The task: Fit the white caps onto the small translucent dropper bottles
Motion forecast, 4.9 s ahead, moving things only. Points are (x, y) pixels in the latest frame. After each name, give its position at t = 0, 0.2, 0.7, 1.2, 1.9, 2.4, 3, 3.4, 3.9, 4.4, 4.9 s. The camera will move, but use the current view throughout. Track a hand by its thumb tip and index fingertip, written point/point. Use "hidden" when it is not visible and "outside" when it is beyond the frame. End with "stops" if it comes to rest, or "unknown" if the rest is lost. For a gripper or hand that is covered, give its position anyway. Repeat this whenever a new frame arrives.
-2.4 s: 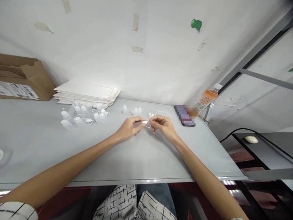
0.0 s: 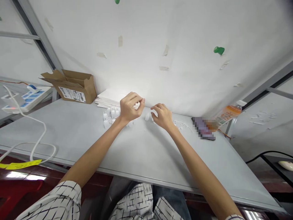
translucent dropper bottle: (147, 117) (147, 117) (152, 122) (158, 128) (156, 131) (155, 130) (158, 131) (158, 131) (157, 132) (159, 130) (158, 128)
thin white tether with tip cover: hidden hidden hidden hidden (179, 122) (184, 126) (171, 132) (170, 131) stops
left hand: (143, 99)/(141, 106) (143, 101)/(141, 107) (145, 103)/(144, 109) (163, 129)/(163, 128) (159, 132)/(159, 132) (159, 131)/(160, 129) (162, 133)/(162, 130) (161, 133)/(162, 130) (161, 133)/(162, 131) (163, 129)/(163, 133) (162, 125)/(165, 127)
right hand: (153, 113)/(150, 110) (150, 115)/(150, 112) (149, 113)/(149, 113) (167, 121)/(166, 124) (186, 124)/(186, 125) (181, 124)/(180, 127) (166, 129)/(163, 132) (166, 128)/(165, 130) (166, 131)/(163, 131) (165, 130)/(163, 132) (163, 130)/(164, 134)

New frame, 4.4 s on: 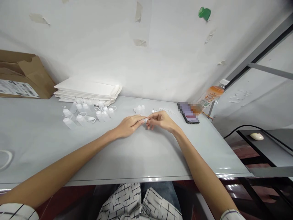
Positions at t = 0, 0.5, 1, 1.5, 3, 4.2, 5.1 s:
translucent dropper bottle: (142, 122) (141, 119) (142, 116) (141, 117) stops
left hand: (144, 120)/(147, 124) (143, 116)/(148, 117) (143, 118)/(146, 112) (146, 115)/(147, 118) (144, 114)/(146, 115) (144, 117)/(145, 114) (145, 121)/(145, 116)
right hand: (145, 122)/(145, 123) (144, 121)/(145, 125) (145, 117)/(146, 119) (146, 116)/(147, 116) (145, 114)/(146, 116) (142, 117)/(144, 116) (154, 107)/(151, 109)

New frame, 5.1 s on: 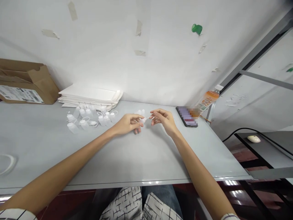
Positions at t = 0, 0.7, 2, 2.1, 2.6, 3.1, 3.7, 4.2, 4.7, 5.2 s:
thin white tether with tip cover: (149, 119) (146, 131) (142, 129) (142, 129) (142, 129) hidden hidden hidden hidden hidden
white nozzle cap: (152, 116) (154, 116) (143, 120) (144, 120) (145, 122) stops
left hand: (145, 125)/(145, 120) (144, 124)/(143, 125) (148, 124)/(142, 120) (148, 125)/(142, 119) (146, 125)/(142, 123) stops
right hand: (153, 111)/(151, 113) (157, 118)/(153, 115) (146, 119)/(146, 120) (146, 120)/(146, 121) (144, 123)/(143, 122) (144, 120)/(145, 124) (144, 117)/(150, 129) (142, 122)/(147, 126) (143, 122)/(145, 126) (144, 119)/(151, 129)

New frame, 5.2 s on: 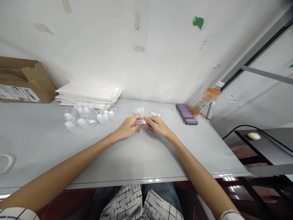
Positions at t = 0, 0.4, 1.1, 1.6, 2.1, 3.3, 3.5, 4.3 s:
translucent dropper bottle: (139, 122) (140, 123) (140, 124) (139, 123) (138, 122) (139, 125) (139, 121) (134, 112)
white nozzle cap: (145, 122) (144, 121) hidden hidden hidden hidden (142, 119) (135, 106)
left hand: (142, 125)/(142, 124) (144, 124)/(142, 126) (143, 127)/(135, 131) (140, 128)/(132, 127) (140, 130)/(131, 125) (139, 131)/(132, 129) (142, 126)/(136, 127) (140, 108)/(142, 115)
right hand: (144, 117)/(151, 128) (143, 117)/(149, 126) (142, 118)/(150, 128) (142, 118)/(149, 128) (142, 117)/(146, 127) (140, 118)/(149, 128) (145, 114)/(146, 125) (138, 121)/(137, 123)

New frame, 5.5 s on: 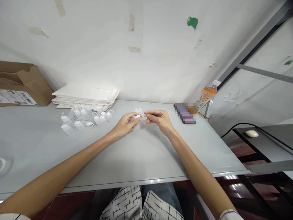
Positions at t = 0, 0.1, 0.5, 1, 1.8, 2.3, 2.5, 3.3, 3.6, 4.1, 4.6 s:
translucent dropper bottle: (134, 118) (134, 119) (134, 120) (134, 120) (134, 122) (133, 122) (133, 122) (132, 123) (135, 119) (129, 114) (109, 121)
thin white tether with tip cover: (143, 119) (143, 119) (143, 120) (142, 122) (141, 126) (140, 124) (140, 125) (139, 124) (142, 119) hidden hidden
white nozzle cap: (138, 116) (138, 117) (139, 119) (138, 119) (138, 122) (137, 120) (137, 121) (135, 121) (138, 117) (132, 112) hidden
left hand: (142, 117)/(142, 119) (142, 118)/(142, 120) (143, 120)/(141, 123) (143, 120)/(142, 123) (141, 122)/(142, 125) (142, 120)/(140, 125) (141, 122)/(139, 127) (140, 122)/(138, 127) (140, 117)/(141, 124) (110, 94)/(123, 98) (98, 85)/(105, 95)
right hand: (145, 115)/(145, 114) (145, 116)/(144, 115) (144, 116)/(143, 117) (143, 116)/(143, 117) (141, 120)/(140, 122) (142, 118)/(141, 120) (141, 119)/(142, 122) (139, 118)/(141, 123) (142, 114)/(141, 117) (135, 111)/(135, 115) (111, 114)/(112, 117)

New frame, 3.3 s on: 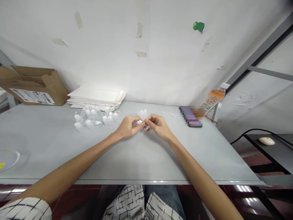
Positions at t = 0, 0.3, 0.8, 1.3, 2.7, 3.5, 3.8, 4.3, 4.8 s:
translucent dropper bottle: (137, 123) (139, 120) (135, 115) (115, 121) (116, 118) stops
thin white tether with tip cover: (143, 125) (146, 120) hidden hidden (118, 112) stops
white nozzle cap: (140, 122) (143, 118) (137, 113) hidden (115, 114) stops
translucent dropper bottle: (145, 113) (145, 113) hidden hidden (146, 115) (140, 122) (140, 123) (142, 126) (142, 125)
thin white tether with tip cover: hidden hidden hidden hidden hidden hidden (173, 116) (167, 115) (159, 116)
left hand: (144, 123)/(142, 128) (145, 118)/(145, 125) (118, 96)/(129, 100) (107, 87)/(113, 96) (144, 126)/(141, 131) (140, 124)/(141, 120) (141, 125)/(142, 121) (142, 127)/(144, 124) (142, 127)/(145, 124)
right hand: (143, 119)/(146, 124) (147, 116)/(146, 118) (140, 112)/(140, 116) (118, 114)/(118, 117) (150, 112)/(148, 111) (158, 110)/(156, 112) (175, 116)/(176, 115) (169, 114)/(170, 115) (156, 113)/(159, 115)

